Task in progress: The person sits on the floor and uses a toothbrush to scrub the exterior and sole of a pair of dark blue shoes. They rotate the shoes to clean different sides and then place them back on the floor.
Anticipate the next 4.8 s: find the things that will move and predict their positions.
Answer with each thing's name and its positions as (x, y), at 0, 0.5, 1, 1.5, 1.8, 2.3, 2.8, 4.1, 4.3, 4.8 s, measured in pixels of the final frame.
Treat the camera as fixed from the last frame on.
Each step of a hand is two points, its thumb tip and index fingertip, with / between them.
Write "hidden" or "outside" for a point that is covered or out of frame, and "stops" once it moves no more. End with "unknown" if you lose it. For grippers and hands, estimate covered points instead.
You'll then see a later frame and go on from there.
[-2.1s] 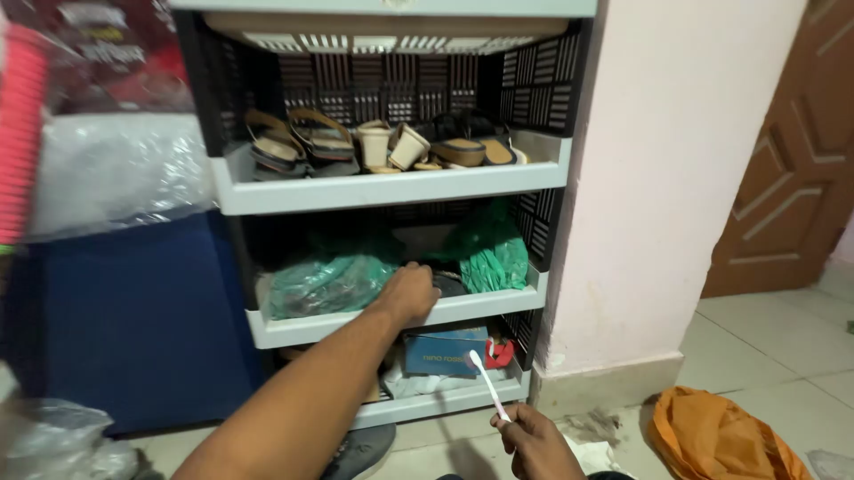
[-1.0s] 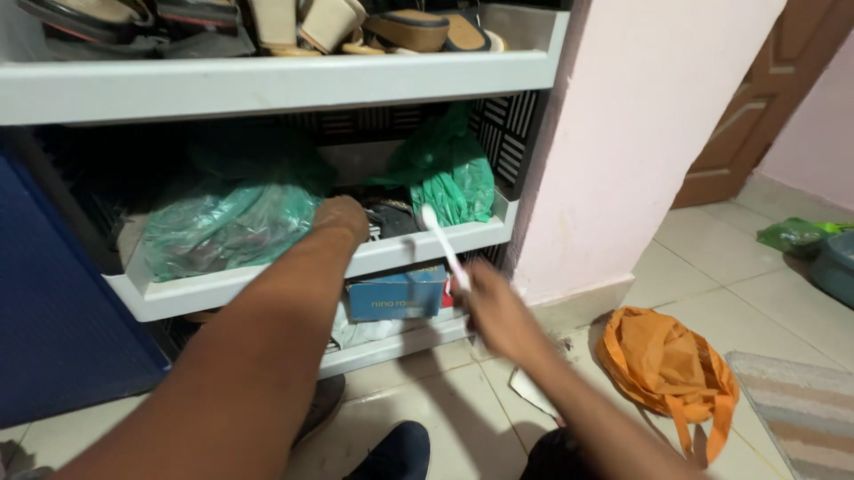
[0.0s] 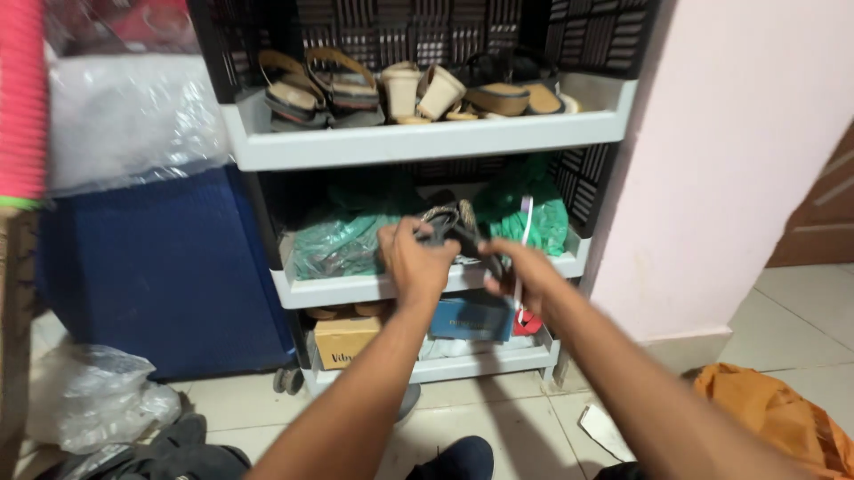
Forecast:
white and pink toothbrush: (522, 260) (522, 410) (542, 467) outside outside outside outside outside outside outside
black flip-flop with gold strap: (438, 229) outside hidden outside outside outside outside outside stops
black flip-flop with gold strap: (478, 243) (461, 398) outside outside outside outside outside outside stops
navy sneaker with floral embroidery: (454, 463) (454, 463) (454, 463) (454, 463) (454, 463) (454, 463) (454, 463) outside outside outside
left hand: (451, 248)/(428, 235) (432, 387)/(399, 372) outside outside outside outside outside outside outside (401, 462)/(387, 469)
right hand: (485, 249)/(489, 258) (463, 407)/(493, 421) outside outside outside outside outside outside outside outside

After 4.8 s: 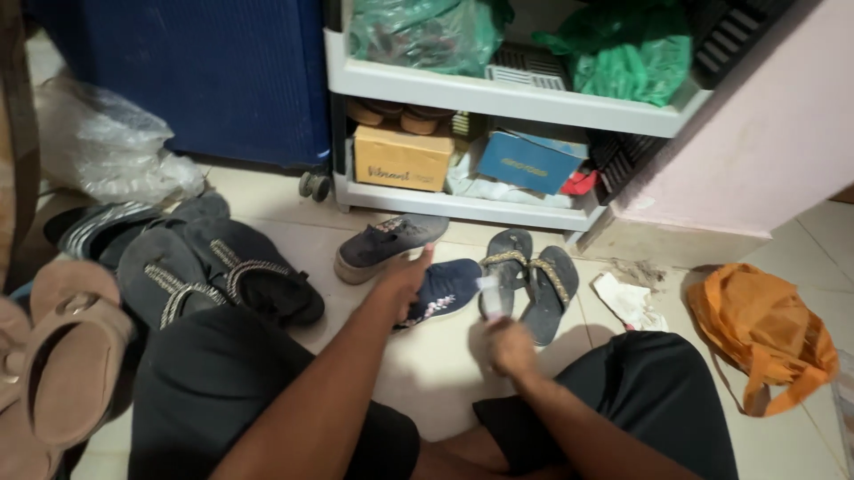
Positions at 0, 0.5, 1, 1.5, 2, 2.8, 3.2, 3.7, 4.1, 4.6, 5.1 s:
white and pink toothbrush: (494, 315) (508, 297) (499, 281) (489, 290) (496, 295) (497, 293) (516, 270) (509, 262) (510, 282) (507, 297) (499, 317)
navy sneaker with floral embroidery: (434, 292) (461, 274) (453, 267) (461, 260) (460, 258) (446, 241) (433, 228) (441, 233) (433, 231) (434, 226) (393, 195)
left hand: (434, 243)/(413, 254) (411, 226)/(441, 267) (412, 221)/(434, 264) (406, 223)/(430, 262) (390, 219)/(432, 249) (380, 215)/(441, 241) (367, 204)/(421, 227) (377, 203)/(435, 228) (373, 201)/(435, 222) (372, 199)/(435, 217) (325, 186)/(396, 195)
right hand: (485, 338)/(484, 320) (497, 311)/(491, 312) (503, 279)/(497, 303) (509, 309)/(501, 307) (525, 309)/(514, 300) (517, 309)/(509, 308) (522, 287)/(523, 295) (512, 272)/(518, 277) (522, 283)/(522, 285) (522, 309)/(522, 298) (510, 339)/(516, 345)

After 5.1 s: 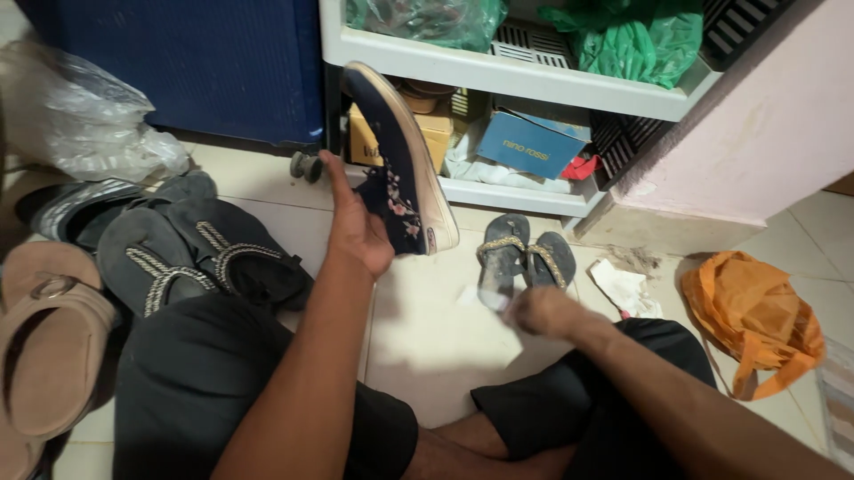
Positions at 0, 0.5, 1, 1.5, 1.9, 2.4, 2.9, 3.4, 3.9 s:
white and pink toothbrush: (496, 301) (444, 336) (449, 309) (454, 284) (458, 263) (399, 308) (463, 350) (543, 303) (492, 339)
navy sneaker with floral embroidery: (398, 167) (411, 157) (373, 136) (375, 140) (380, 132) (373, 124) (386, 135) (417, 171) (428, 176)
left hand: (321, 156)/(395, 171) (328, 142)/(385, 155) (280, 114)/(334, 109) (278, 112)/(334, 114) (281, 108)/(322, 113) (275, 105)/(313, 116) (288, 104)/(327, 119) (346, 136)/(370, 168) (368, 139)/(382, 175)
right hand: (506, 324)/(512, 330) (461, 345)/(454, 334) (422, 382)/(415, 372) (432, 284)/(445, 302) (409, 325)/(414, 323) (406, 319)/(405, 320) (491, 358)/(480, 347) (545, 330)/(537, 323) (507, 345)/(516, 357)

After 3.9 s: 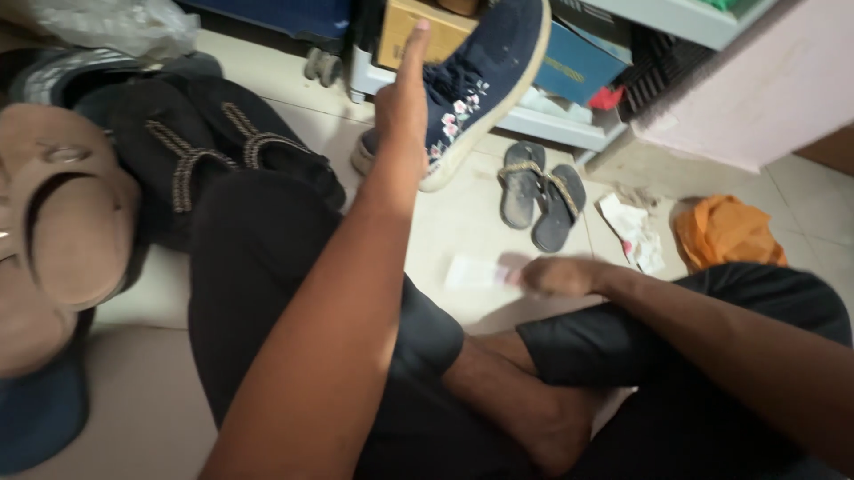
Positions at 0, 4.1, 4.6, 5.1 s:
white and pink toothbrush: (500, 275) hidden hidden (589, 286)
navy sneaker with floral embroidery: (474, 87) (473, 148) (474, 149) (468, 146)
left hand: (423, 28)/(418, 85) (451, 83)/(435, 97) (443, 85)/(426, 101) (438, 82)/(421, 99)

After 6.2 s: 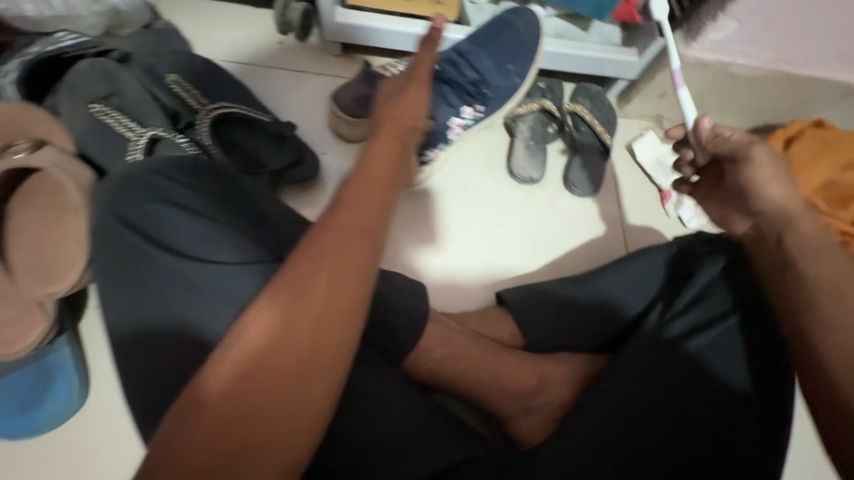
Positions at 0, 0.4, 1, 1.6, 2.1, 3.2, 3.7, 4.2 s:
white and pink toothbrush: (679, 80) (598, 94) (582, 120) (612, 119) (616, 129) (672, 140) (604, 187) (606, 163)
navy sneaker with floral embroidery: (470, 91) (469, 90) (468, 119) (466, 134) (449, 154) hidden hidden (475, 182)
left hand: (438, 27)/(426, 64) (418, 34)/(431, 68) (401, 21)/(422, 72) (419, 22)/(414, 64) (447, 56)/(419, 97) unknown
right hand: (699, 118)/(670, 141) (597, 138)/(583, 141) (596, 147)/(595, 146) (605, 151)/(599, 163) (624, 143)/(612, 184) (672, 159)/(669, 199) (606, 196)/(615, 228) (615, 179)/(607, 205)

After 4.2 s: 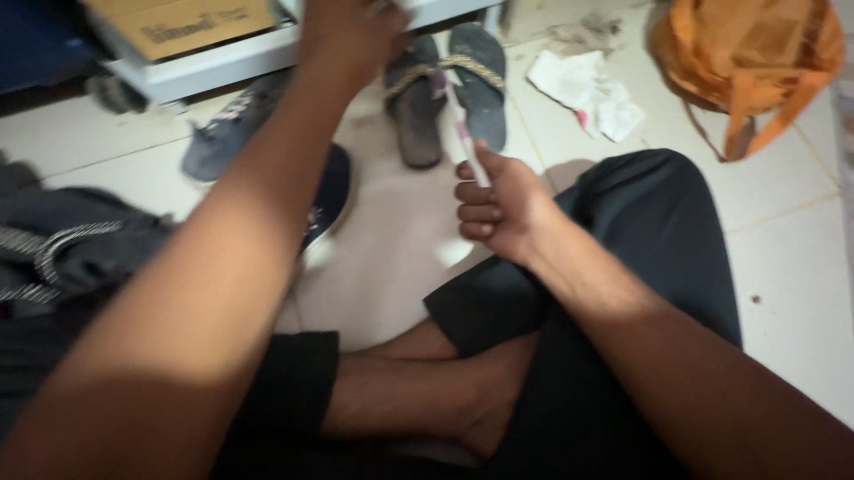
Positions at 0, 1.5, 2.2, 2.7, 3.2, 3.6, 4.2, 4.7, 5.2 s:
white and pink toothbrush: (462, 128) (335, 184) (426, 170) (373, 147) (352, 161) (318, 198) (391, 93) (352, 71) (360, 95)
navy sneaker with floral embroidery: (324, 197) (247, 198) (247, 212) (257, 210) (254, 192) (275, 184) (259, 218) (217, 135) (234, 157)
right hand: (479, 141)/(475, 176) (360, 198)/(377, 226) (460, 202)/(465, 209) (401, 167)/(406, 192) (385, 182)/(387, 203) (353, 199)/(371, 220) (413, 112)/(417, 153) (387, 76)/(421, 104) (404, 89)/(408, 98)

